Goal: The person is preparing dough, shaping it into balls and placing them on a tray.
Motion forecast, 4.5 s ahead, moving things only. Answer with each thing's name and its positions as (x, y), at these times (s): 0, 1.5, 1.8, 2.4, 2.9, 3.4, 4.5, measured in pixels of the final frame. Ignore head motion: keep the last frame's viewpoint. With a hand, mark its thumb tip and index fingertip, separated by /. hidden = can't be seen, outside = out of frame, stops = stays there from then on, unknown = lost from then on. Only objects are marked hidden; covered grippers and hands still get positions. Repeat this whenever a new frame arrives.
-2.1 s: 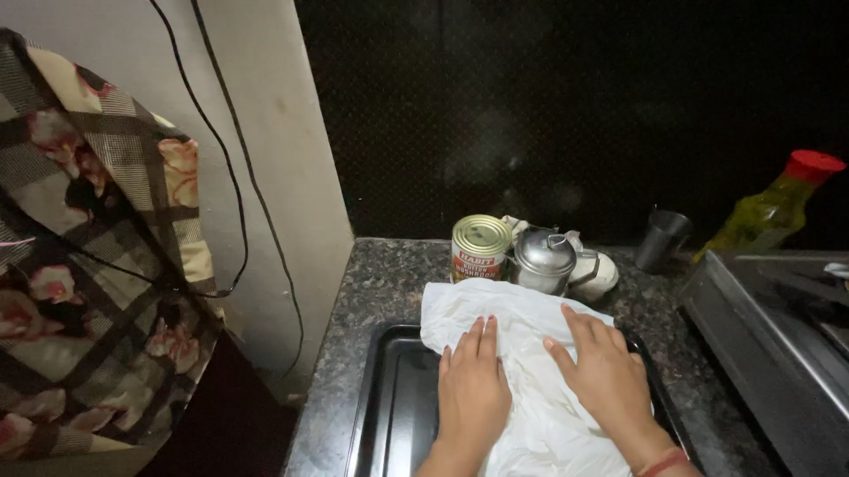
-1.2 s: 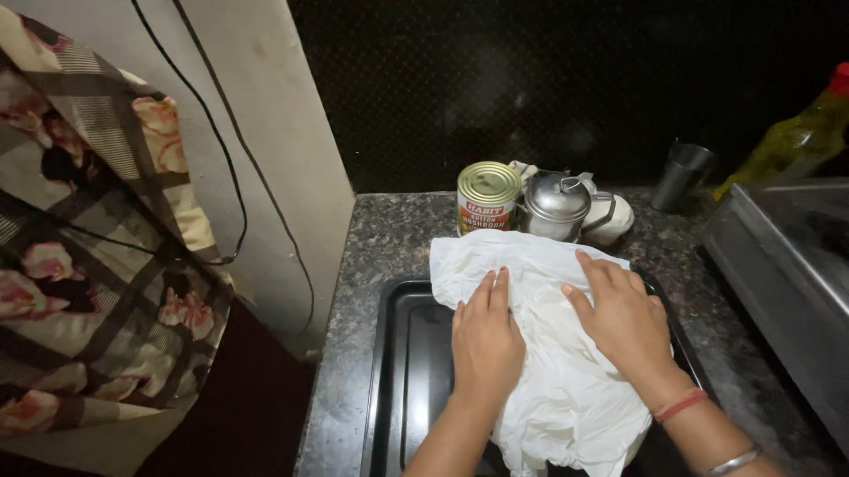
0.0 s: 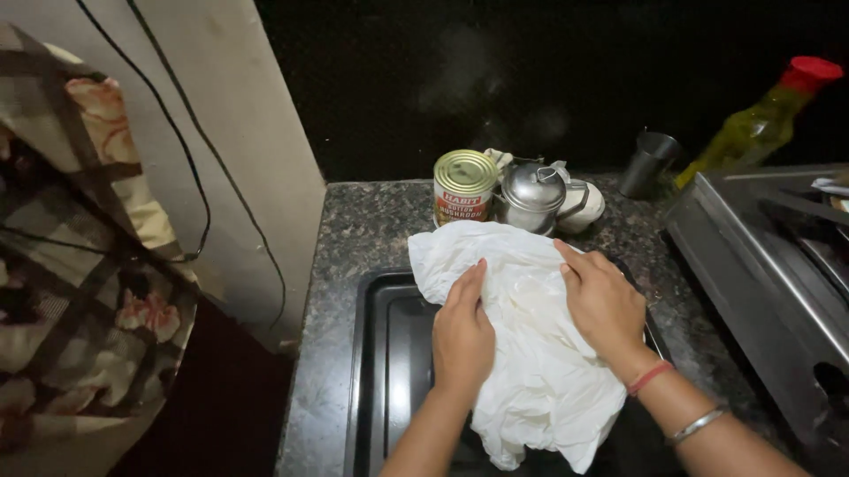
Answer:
white plastic bag: (528, 334) (529, 314) (526, 313) (532, 310) (534, 299) (541, 291) (532, 307)
left hand: (475, 303)/(481, 259) (459, 284)/(463, 274) (455, 283)/(459, 286) (463, 278)/(454, 294) (496, 234)/(478, 264) (496, 252)/(481, 269) (473, 290)/(458, 294)
right hand: (564, 268)/(557, 245) (586, 252)/(588, 246) (587, 251)/(588, 250) (584, 251)/(588, 239) (509, 341)/(514, 272) (523, 315)/(530, 292) (567, 309)/(563, 307)

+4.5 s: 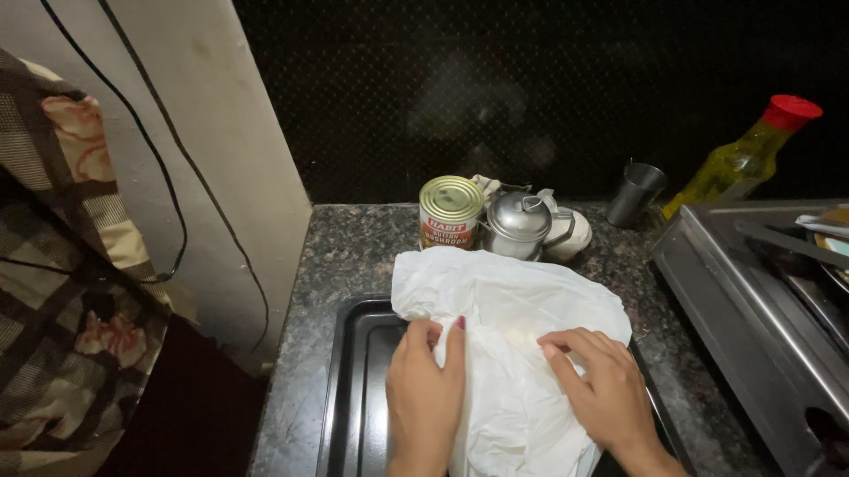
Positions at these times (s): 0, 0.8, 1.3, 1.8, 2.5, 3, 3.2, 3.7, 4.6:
white plastic bag: (512, 352) (511, 357) (511, 357) (527, 351) (551, 362) (584, 364) (588, 371) (594, 357) (580, 390)
left hand: (453, 327)/(438, 330) (429, 348)/(423, 352) (425, 353)/(417, 358) (463, 318)/(450, 310) (531, 337)/(539, 313) (461, 350)/(474, 308) (460, 352)/(474, 306) (514, 294)/(520, 255) (491, 280)/(504, 259)
right hand: (551, 349)/(546, 346) (575, 334)/(567, 334) (591, 322)/(578, 327) (625, 302)/(601, 301) (594, 331)/(583, 275) (668, 326)/(692, 296) (672, 341)/(709, 325) (657, 321)/(673, 245) (595, 365)/(605, 319)

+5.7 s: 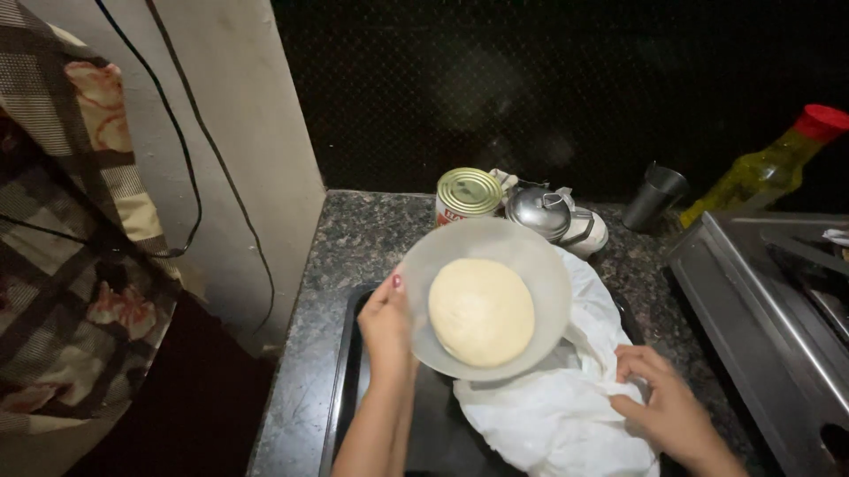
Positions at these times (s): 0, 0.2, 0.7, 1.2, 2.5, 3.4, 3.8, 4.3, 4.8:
white plastic bag: (564, 404) (557, 402) (609, 321) (629, 263) (654, 261) (656, 296) (690, 252) (667, 264) (644, 248)
translucent plastic bowl: (484, 299) (468, 291) (461, 311) (478, 326) stops
lump of dough: (482, 311) (464, 303) (455, 320) (475, 338) stops
left hand: (400, 278)/(410, 269) (383, 271)/(391, 261) (383, 287)/(388, 275) (556, 285)/(521, 247) (581, 272)/(562, 252) (646, 224)/(639, 240) (722, 289)/(655, 212) (692, 245)/(645, 202) (634, 198)/(599, 203)
right hand: (613, 402)/(621, 385) (583, 393)/(611, 320) (663, 331)/(690, 313) (694, 277)/(725, 272) (672, 304)/(693, 271) (686, 273)/(662, 244) (693, 249)/(713, 231) (691, 260)/(678, 229) (640, 270)/(660, 216)

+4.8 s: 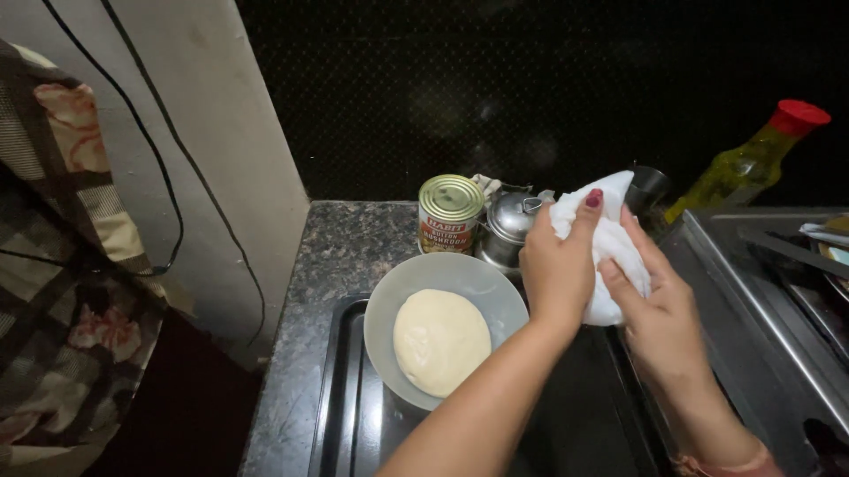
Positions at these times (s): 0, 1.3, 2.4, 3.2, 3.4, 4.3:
translucent plastic bowl: (444, 327) (433, 330) (485, 358) (488, 367) (493, 371) (484, 367)
lump of dough: (442, 341) (429, 340) (483, 366) (481, 376) stops
left hand: (595, 197)/(565, 203) (373, 271)/(379, 267) (430, 309)/(433, 286) (427, 312)/(432, 293) stops
right hand: (603, 267)/(623, 213) (576, 247)/(567, 239) (482, 373)/(486, 373) (471, 386)/(472, 386) (477, 403)/(473, 401) (503, 337)/(497, 313)

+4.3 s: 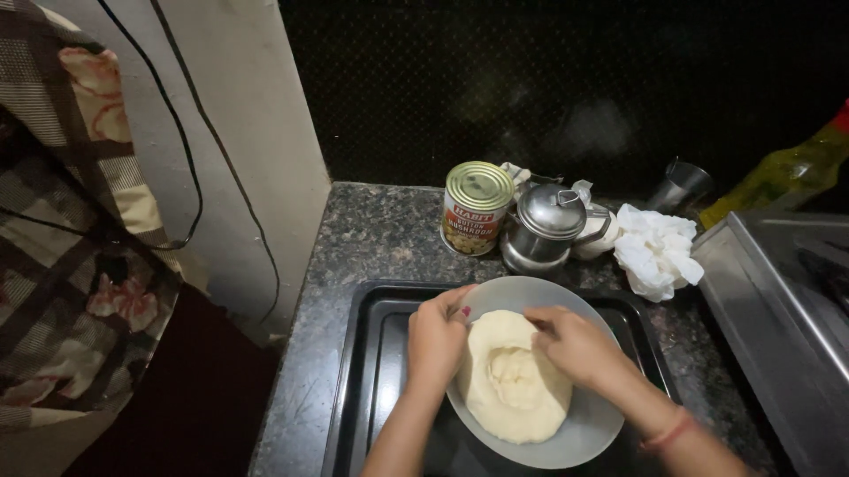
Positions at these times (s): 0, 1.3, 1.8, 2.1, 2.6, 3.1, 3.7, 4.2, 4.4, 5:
lump of dough: (513, 376) (517, 388) (504, 401) (535, 329) (507, 361) (495, 370) (506, 373) (505, 360) (502, 366) (494, 400)
left hand: (464, 309)/(473, 287) (456, 308)/(466, 283) (451, 309)/(461, 284) (452, 313)/(463, 284) (452, 316)/(465, 286) (456, 315)/(467, 287) (451, 310)/(465, 284) (444, 313)/(457, 285) stops
right hand: (537, 336)/(530, 311) (523, 388)/(534, 321) (516, 410)/(503, 375) (552, 350)/(550, 303) (566, 336)/(561, 321) (496, 344)/(492, 348) (509, 385)/(511, 386) (518, 394)/(505, 379) (537, 346)/(528, 320) (507, 423)/(513, 398)

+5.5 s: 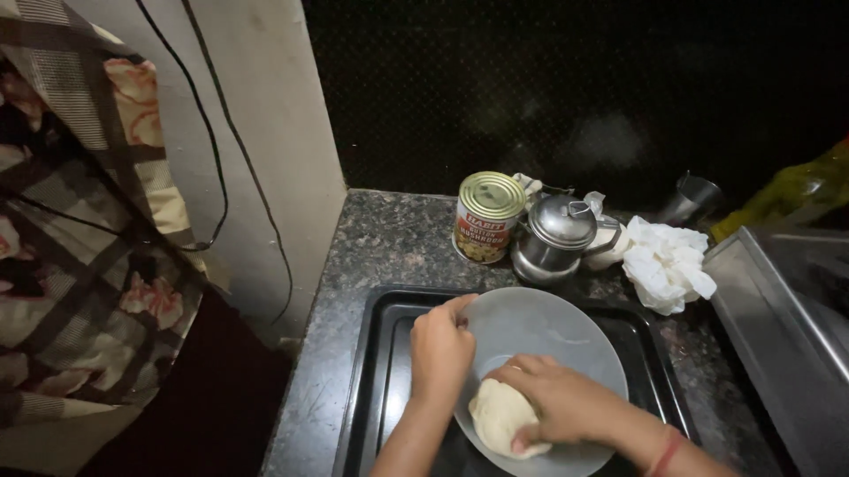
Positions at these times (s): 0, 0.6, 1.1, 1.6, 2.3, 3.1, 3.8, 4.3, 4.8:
lump of dough: (508, 417) (516, 357) (513, 367) (523, 385) (530, 381) (516, 397) (504, 358) (496, 357) (508, 408)
right hand: (521, 449)/(484, 379) (549, 388)/(506, 351) (515, 411)/(515, 328) (543, 357)/(525, 323) (545, 378)/(531, 325) (522, 403)/(513, 337) (526, 377)/(482, 341) (496, 404)/(484, 314) (501, 426)/(482, 371)

